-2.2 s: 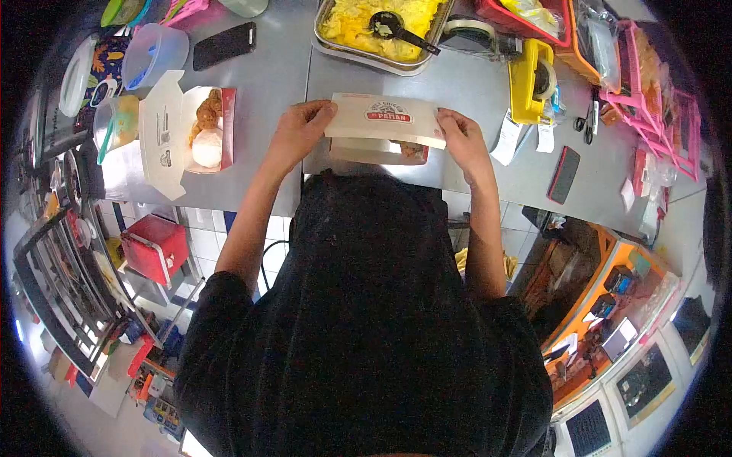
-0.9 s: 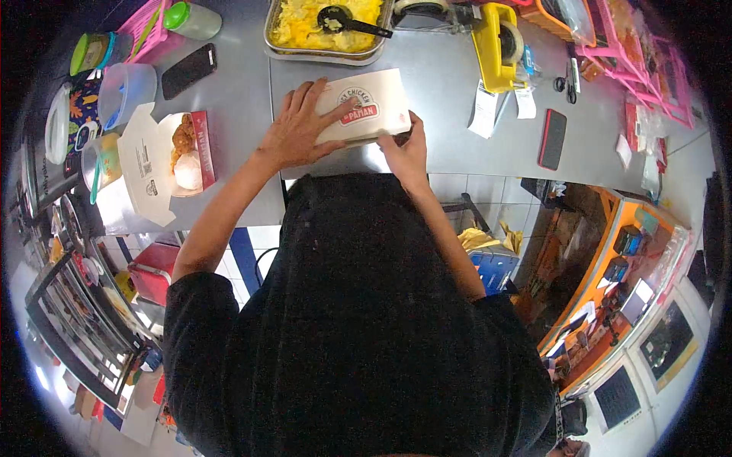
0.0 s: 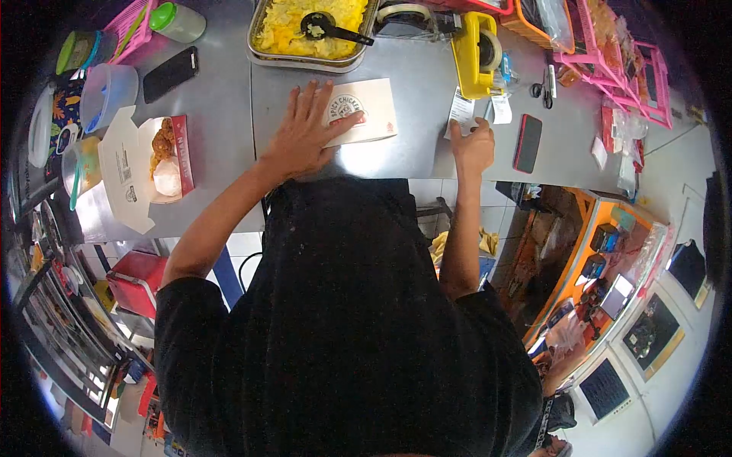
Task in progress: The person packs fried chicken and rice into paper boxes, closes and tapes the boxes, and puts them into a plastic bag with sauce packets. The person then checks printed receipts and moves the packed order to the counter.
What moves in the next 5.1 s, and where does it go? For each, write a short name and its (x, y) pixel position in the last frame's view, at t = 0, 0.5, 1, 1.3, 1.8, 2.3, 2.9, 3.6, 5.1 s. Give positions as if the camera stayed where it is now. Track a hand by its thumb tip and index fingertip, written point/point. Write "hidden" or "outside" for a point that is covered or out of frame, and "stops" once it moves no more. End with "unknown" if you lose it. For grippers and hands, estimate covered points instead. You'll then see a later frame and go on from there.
printed white receipt: (461, 115) (450, 118) (353, 112) (359, 115) (357, 119) (356, 117) (360, 117) (359, 120) (357, 122)
left hand: (338, 143)/(361, 113) (348, 142)/(363, 108) (345, 143)/(338, 96) (342, 145)/(347, 115) (342, 146)/(353, 117) stops
right hand: (454, 123)/(477, 122) (449, 125)/(454, 127) (373, 120)/(373, 105) (367, 108)/(364, 90) (371, 108)/(374, 91) (498, 80)/(492, 81) (503, 98)/(496, 94) (492, 102)/(490, 103) (354, 144)/(353, 148)

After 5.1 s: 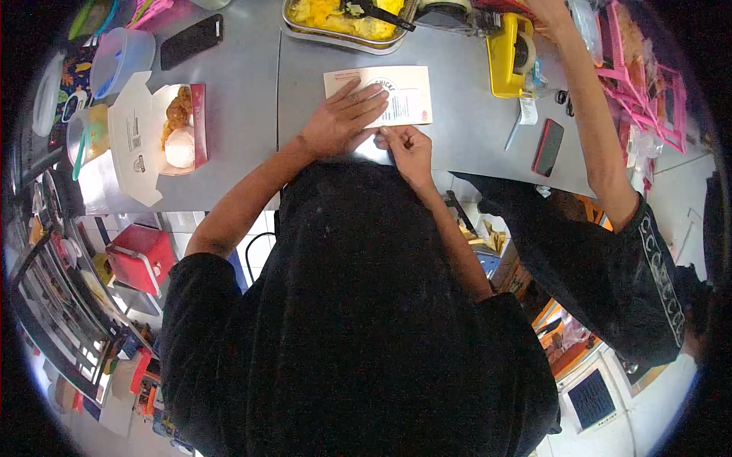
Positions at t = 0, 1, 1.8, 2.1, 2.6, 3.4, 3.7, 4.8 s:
paper chicken box (first): (379, 97) (380, 96) (379, 97) (380, 97) (373, 97) (476, 102) stops
paper chicken box (second): (169, 131) (169, 131) (169, 131) (169, 131) (169, 131) (215, 146) (316, 134) (362, 111)
printed white receipt: (393, 106) (392, 106) (398, 106) (383, 110) (372, 107) (483, 107) (476, 109) (476, 109)
left hand: (370, 129)/(389, 104) (367, 127)/(386, 99) (368, 128)/(385, 99) (368, 129)/(384, 99) (336, 138)/(332, 103) (220, 192)/(215, 182) (264, 155)/(261, 140) (304, 66)/(315, 65)
right hand: (384, 128)/(382, 132) (527, 83)/(521, 84) (420, 95)/(421, 88) (390, 96)/(392, 88) (387, 89)/(415, 57) (416, 116)/(431, 87) (373, 94)/(380, 65) (418, 70)/(413, 64)

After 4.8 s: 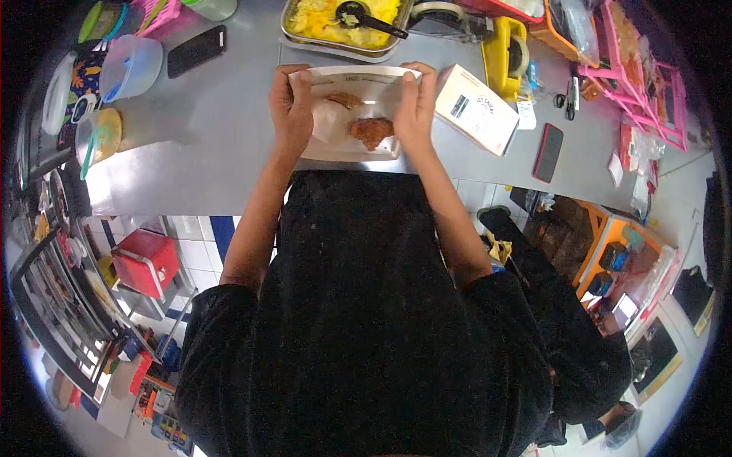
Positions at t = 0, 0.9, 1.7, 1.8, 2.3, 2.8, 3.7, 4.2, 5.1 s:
paper chicken box (second): (355, 117) (348, 127) (352, 130) (352, 130) (360, 116) (359, 116) (367, 113) (391, 122) (393, 111)
left hand: (300, 75)/(311, 73) (299, 112)/(301, 110) (307, 130)/(303, 101) (313, 135)/(310, 95) (333, 147)/(357, 105) (339, 145)/(360, 112) (350, 145)/(379, 117) (356, 149)/(378, 117) (374, 140)/(379, 104)
right hand: (409, 75)/(404, 70) (410, 117)/(406, 114) (401, 137)/(404, 122) (398, 148)/(401, 132) (383, 149)/(405, 124) (401, 139)/(405, 120) (523, 103)/(529, 99) (514, 90)/(513, 95) (507, 117)/(507, 117)

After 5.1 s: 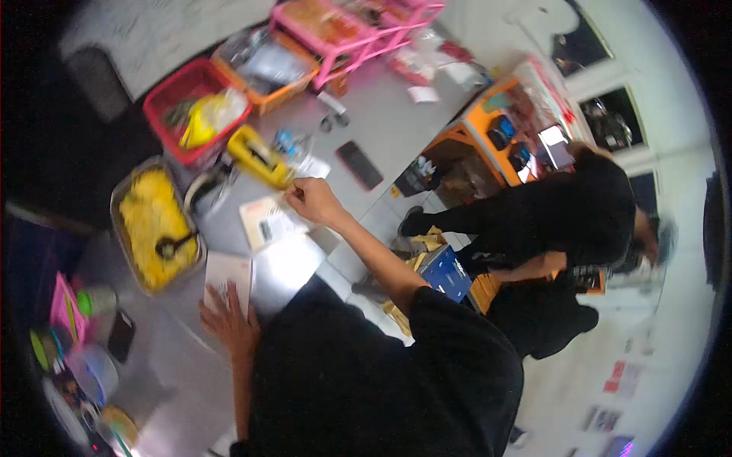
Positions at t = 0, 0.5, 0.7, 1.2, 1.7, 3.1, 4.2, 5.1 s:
paper chicken box (first): (274, 219) (274, 219) (274, 219) (274, 219) (274, 219) (410, 115) stops
paper chicken box (second): (229, 288) (233, 279) (233, 278) (232, 278) (233, 278) (368, 131) (385, 123) (384, 122)
printed white receipt: (278, 226) (278, 226) (278, 226) (278, 226) (278, 226) (411, 112) hidden hidden
empty clear plastic bag: hidden hidden hidden hidden hidden (475, 61) (455, 62) (514, 35)
left hand: (248, 304)/(228, 284) (247, 305)/(225, 282) (247, 305)/(225, 282) (247, 304)/(225, 282) (247, 305)/(226, 283) (401, 122)/(368, 100) (424, 82)/(411, 66) (489, 69)/(471, 51)
right hand: (289, 202)/(291, 201) (245, 298)/(252, 299) (245, 297)/(255, 298) (247, 296)/(257, 298) (252, 289)/(253, 284) (411, 124)/(427, 108) (442, 58)/(442, 57) (530, 37)/(536, 39)

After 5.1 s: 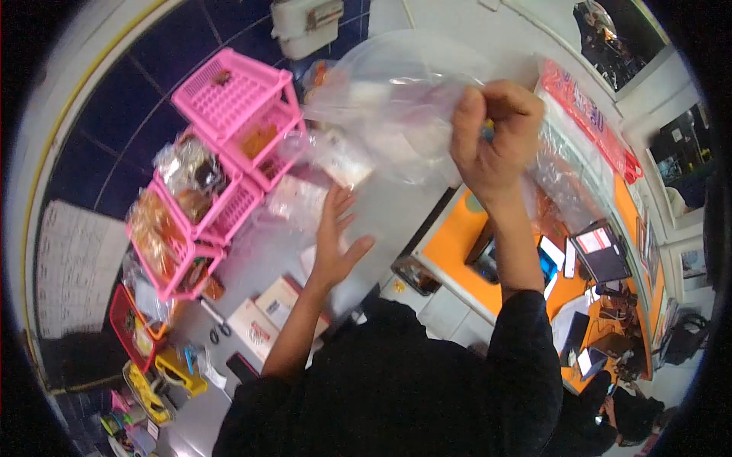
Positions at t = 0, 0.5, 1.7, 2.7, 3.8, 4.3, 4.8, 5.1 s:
empty clear plastic bag: (400, 109) (522, 340) (523, 362) (407, 315) (311, 277) (306, 263) (317, 239) (324, 242)
left hand: (370, 240)/(337, 189) (397, 311)/(418, 317) (473, 326)/(469, 332) (396, 312)/(396, 320) (352, 273)/(356, 281) (349, 273)/(350, 282) (353, 265)/(355, 272) (356, 269)/(358, 277)
right hand: (457, 92)/(483, 90) (574, 299)/(579, 296) (481, 344)/(480, 334) (413, 295)/(411, 288) (297, 193)/(297, 183) (324, 164)/(331, 145) (325, 176)/(329, 160) (334, 169)/(331, 153)

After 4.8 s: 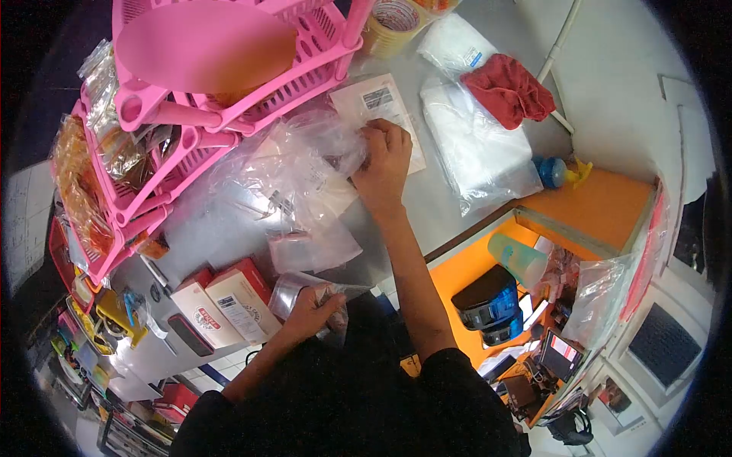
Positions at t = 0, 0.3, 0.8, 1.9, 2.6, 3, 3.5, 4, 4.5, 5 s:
empty clear plastic bag: (311, 303) (315, 307) (390, 347) hidden (472, 395) (474, 391) (476, 393) (478, 396) (467, 396) (466, 388)
chicken box wrapped in a clear bag: (372, 126) (373, 124) (543, 316) hidden hidden hidden hidden hidden hidden hidden
left hand: (342, 297)/(341, 302) (343, 301)/(342, 306) (395, 333)/(390, 333) unknown
right hand: (348, 151)/(366, 132) (367, 146)/(374, 122) (582, 376)/(604, 373) unknown

